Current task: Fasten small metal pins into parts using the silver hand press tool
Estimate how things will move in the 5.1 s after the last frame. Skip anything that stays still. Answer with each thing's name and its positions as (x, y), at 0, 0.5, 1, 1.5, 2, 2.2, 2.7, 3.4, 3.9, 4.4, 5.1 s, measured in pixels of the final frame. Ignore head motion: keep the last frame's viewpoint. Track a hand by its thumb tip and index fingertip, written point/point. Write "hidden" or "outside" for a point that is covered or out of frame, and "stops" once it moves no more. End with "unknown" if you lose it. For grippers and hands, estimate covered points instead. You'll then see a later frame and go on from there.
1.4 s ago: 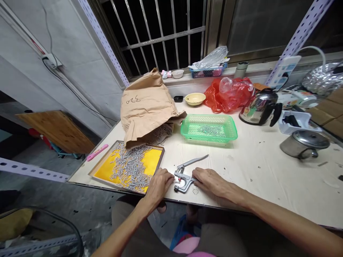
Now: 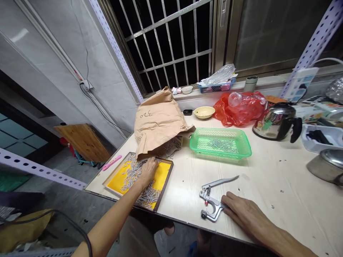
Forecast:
silver hand press tool: (214, 200) (209, 194) (203, 191) (203, 191) (202, 191) (202, 190) (201, 192) (202, 193) (200, 193) (207, 191) (210, 190)
left hand: (156, 165)/(158, 167) (177, 182)/(177, 185) (179, 196)/(180, 198) (184, 193)/(183, 198) (197, 195)/(188, 198) (196, 195)/(188, 197) (198, 201)/(192, 204) (197, 204)/(194, 206) (195, 201)/(191, 209) (206, 198)/(207, 180) (206, 196)/(207, 186)
right hand: (225, 207)/(227, 212) (218, 200)/(218, 203) (213, 196)/(211, 197) (214, 196)/(210, 197) (212, 196)/(208, 195) (211, 195)/(207, 195) (212, 195)/(209, 196) (213, 203)/(206, 176) (212, 197)/(206, 178) (215, 202)/(208, 180) (216, 198)/(215, 187)

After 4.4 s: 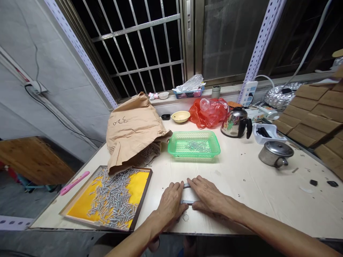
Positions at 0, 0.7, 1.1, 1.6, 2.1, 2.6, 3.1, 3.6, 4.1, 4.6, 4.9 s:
silver hand press tool: (186, 196) (188, 194) (176, 201) (176, 205) (175, 211) (175, 211) (177, 208) stops
left hand: (186, 203)/(185, 184) (186, 202)/(186, 190) (205, 229)/(207, 216) (214, 249)/(206, 225) (120, 195)/(124, 193) (123, 188)/(126, 190) (128, 188)/(131, 191) (168, 204)/(167, 208) (172, 207)/(166, 213) (172, 211)/(165, 216) (176, 215)/(166, 220)
right hand: (194, 206)/(187, 184) (194, 201)/(194, 189) (194, 179)/(195, 181) (164, 217)/(166, 218) (185, 156)/(183, 154) (188, 194)/(182, 191) (192, 215)/(184, 212) (190, 212)/(188, 210) (190, 211)/(188, 209) (189, 210)/(188, 210) (188, 212)/(182, 195)

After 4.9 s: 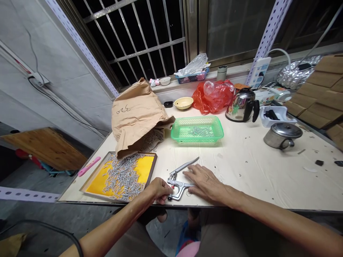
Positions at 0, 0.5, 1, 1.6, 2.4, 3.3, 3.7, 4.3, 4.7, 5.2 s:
silver hand press tool: (180, 183) (181, 184) (181, 185) (187, 182) (191, 180) (180, 178) (179, 180) (183, 182) (181, 180) (182, 179)
left hand: (179, 191)/(170, 195) (179, 193)/(170, 197) (178, 192)/(170, 197) (187, 189)/(191, 173) (192, 181)/(188, 180) (198, 201)/(202, 193) (198, 206)/(203, 193) (136, 168)/(138, 170) (133, 168)/(136, 170) (166, 178)/(164, 180)
right hand: (190, 189)/(185, 175) (191, 193)/(183, 167) (191, 190)/(189, 176) (192, 192)/(185, 169) (192, 181)/(196, 181) (171, 184)/(172, 186) (169, 184)/(170, 186) (200, 130)/(200, 126) (188, 190)/(181, 183) (193, 180)/(192, 186)

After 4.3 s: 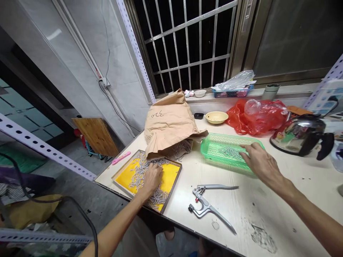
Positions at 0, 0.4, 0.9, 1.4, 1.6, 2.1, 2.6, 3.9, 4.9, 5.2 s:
left hand: (161, 170)/(162, 172) (158, 169)/(160, 172) (193, 192)/(189, 192) (203, 202)/(197, 205) (200, 203)/(197, 205) (202, 205)/(195, 208) (208, 206)/(208, 195) (227, 226)/(234, 217) (225, 242)/(228, 238) (231, 240)/(236, 229)
right hand: (240, 150)/(240, 146) (215, 216)/(207, 203) (223, 206)/(221, 212) (224, 207)/(219, 208) (225, 209)/(219, 208) (223, 212)/(219, 178) (222, 208)/(222, 193) (228, 192)/(227, 193) (192, 208)/(196, 213) (184, 200)/(184, 204)

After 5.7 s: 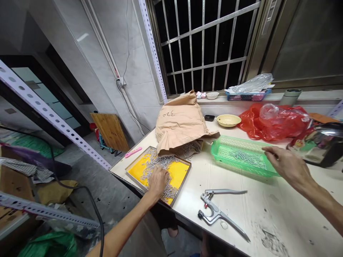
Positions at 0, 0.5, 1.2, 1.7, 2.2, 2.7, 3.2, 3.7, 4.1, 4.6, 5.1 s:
silver hand press tool: (217, 208) (217, 208) (217, 209) (217, 206) (217, 206) (217, 204) (217, 205) (217, 205) (216, 204) (228, 208) (226, 204)
left hand: (167, 173)/(168, 176) (168, 173)/(169, 176) (168, 172)/(169, 174) (193, 196)/(194, 201) (191, 202)/(190, 203) (206, 202)/(201, 205) (208, 206)/(202, 208) (211, 207)/(203, 210) (207, 203)/(204, 200) (228, 219)/(229, 200) (228, 209)/(222, 205)
right hand: (266, 152)/(263, 150) (245, 188)/(240, 181) (237, 225)/(230, 222) (239, 225)/(231, 221) (239, 225)/(233, 222) (238, 223)/(233, 222) (239, 225)/(232, 218) (232, 220)/(229, 188) (234, 216)/(228, 196) (236, 222)/(233, 201) (230, 208)/(232, 210)

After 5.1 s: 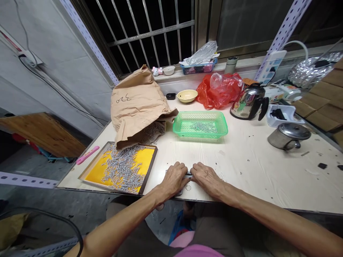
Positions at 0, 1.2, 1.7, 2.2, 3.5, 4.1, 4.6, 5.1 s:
silver hand press tool: (189, 175) (179, 179) (178, 181) stops
left hand: (190, 179)/(185, 177) (203, 205)/(205, 194) (200, 205)/(202, 198) (198, 204)/(202, 196) (135, 169)/(139, 171) (137, 172)/(138, 171) (135, 175)/(134, 177) (143, 177)/(143, 176)
right hand: (192, 177)/(193, 177) (169, 190)/(172, 192) (168, 189)/(171, 192) (169, 193)/(161, 198) (185, 182)/(179, 183) (136, 167)/(136, 169) (134, 170)/(134, 173) (156, 172)/(153, 171)

